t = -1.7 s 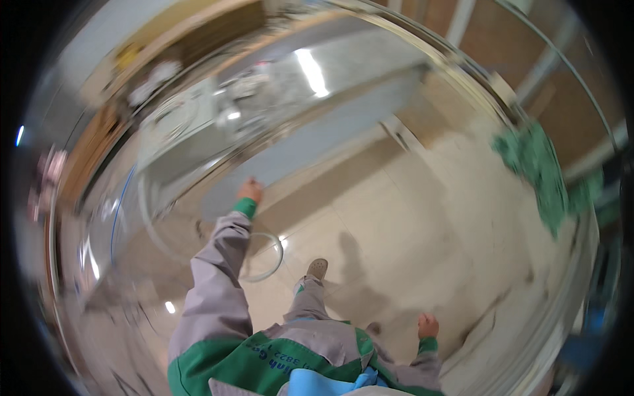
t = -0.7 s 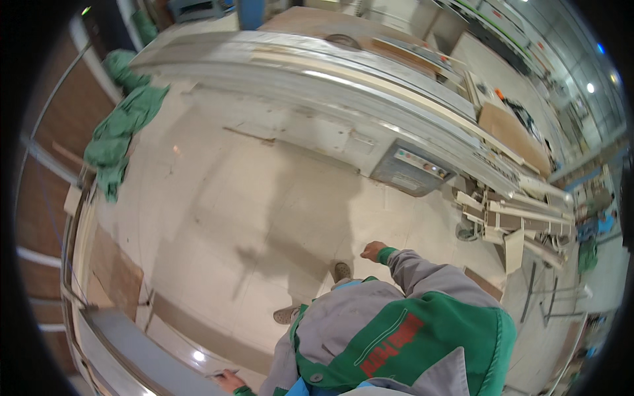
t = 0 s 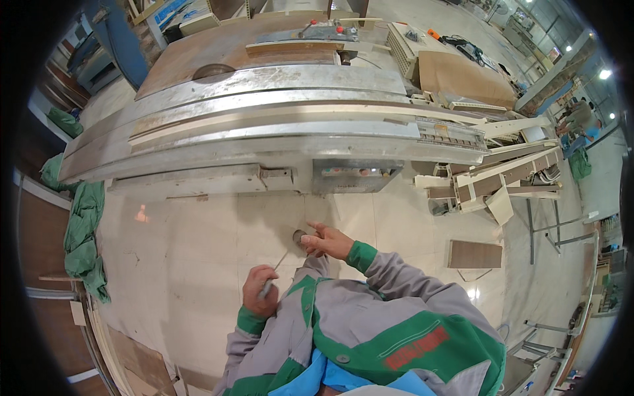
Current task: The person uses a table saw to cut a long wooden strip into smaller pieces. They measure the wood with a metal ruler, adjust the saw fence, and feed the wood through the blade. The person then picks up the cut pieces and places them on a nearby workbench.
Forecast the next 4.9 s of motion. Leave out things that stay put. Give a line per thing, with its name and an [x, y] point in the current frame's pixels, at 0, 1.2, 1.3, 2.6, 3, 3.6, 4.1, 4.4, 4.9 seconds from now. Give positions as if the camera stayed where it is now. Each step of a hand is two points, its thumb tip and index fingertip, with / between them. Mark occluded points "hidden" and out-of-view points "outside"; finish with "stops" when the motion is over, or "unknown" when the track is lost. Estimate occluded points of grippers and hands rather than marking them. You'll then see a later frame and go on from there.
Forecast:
metal try square ruler: [275, 269] [319, 90] [310, 88] [285, 81] [283, 82] [280, 80] [279, 86] [283, 80] [283, 80]
left hand: [274, 285]/[274, 278] [317, 121]/[318, 122] [306, 118]/[309, 119] [281, 103]/[274, 101] [275, 108]/[273, 107] [267, 111]/[266, 114] [271, 112]/[269, 115] [276, 108]/[273, 111] [277, 107]/[274, 110]
right hand: [304, 239]/[306, 225] [319, 96]/[317, 105] [316, 97]/[313, 103] [295, 107]/[292, 97] [288, 108]/[290, 101] [283, 107]/[288, 103] [285, 110]/[287, 107] [288, 105]/[291, 98] [289, 104]/[290, 97]

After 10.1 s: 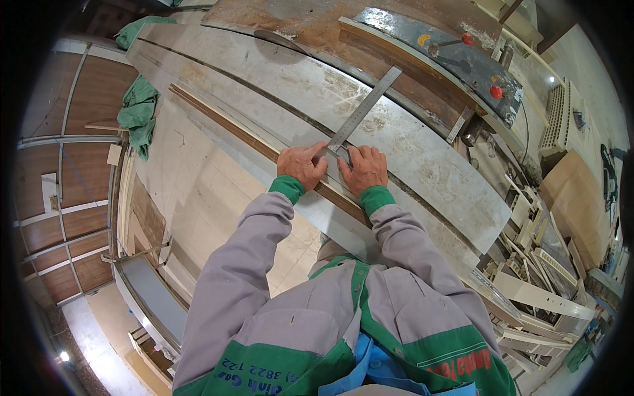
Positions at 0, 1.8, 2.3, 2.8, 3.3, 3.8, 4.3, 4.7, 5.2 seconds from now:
metal try square ruler: [361, 114] [360, 116] [360, 113] [361, 114] [355, 112] [314, 74] [309, 75] [313, 74] [314, 72]
left hand: [322, 159]/[324, 145] [322, 161]/[320, 144] [322, 158]/[320, 140] [324, 160]/[326, 146] [331, 151]/[327, 137] [304, 98]/[300, 87] [291, 101]/[289, 88] stops
right hand: [341, 161]/[350, 149] [341, 164]/[350, 152] [341, 161]/[351, 148] [342, 163]/[351, 148] [341, 162]/[344, 146] [304, 121]/[306, 105] [384, 38]/[397, 22] [390, 24]/[411, 15] [388, 23]/[411, 15]

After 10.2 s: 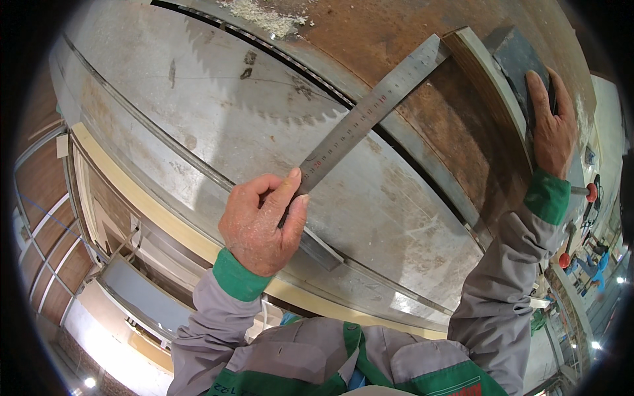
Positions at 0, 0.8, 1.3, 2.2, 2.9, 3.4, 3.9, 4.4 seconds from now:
metal try square ruler: [352, 129] [350, 126] [344, 124] [185, 321] [252, 317] [303, 338] [241, 332] [260, 371]
saw fence with red-knobbed levers: [539, 139] [537, 137] [534, 142] [540, 183] stops
left hand: [298, 201]/[298, 174] [296, 201]/[293, 173] [296, 196]/[291, 169] [209, 339]/[202, 332] [263, 324]/[265, 322] [312, 336]/[312, 336] [255, 336]/[255, 333] [267, 366]/[265, 364]
right hand: [531, 77]/[547, 70] [530, 78]/[548, 69] [523, 73]/[543, 64] [581, 172]/[596, 165] [583, 156]/[591, 146] [483, 284]/[502, 278] [380, 310]/[385, 306] [297, 294]/[295, 287]

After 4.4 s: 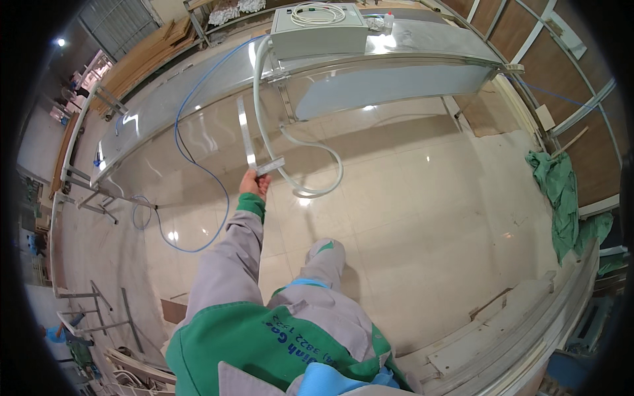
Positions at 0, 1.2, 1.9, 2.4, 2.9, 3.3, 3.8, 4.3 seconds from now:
metal try square ruler: [248, 142] [391, 59] hidden hidden hidden hidden hidden hidden
long wooden strip: [535, 356] [535, 356] [535, 356] [535, 356] outside outside outside outside
left hand: [253, 169]/[257, 169] [383, 43]/[381, 51] [380, 240]/[385, 237] [405, 355]/[403, 356] [367, 390]/[364, 393] [362, 392]/[363, 393] [370, 389]/[370, 387] outside
right hand: [398, 365]/[402, 364] [346, 326]/[342, 330] outside outside outside outside outside outside

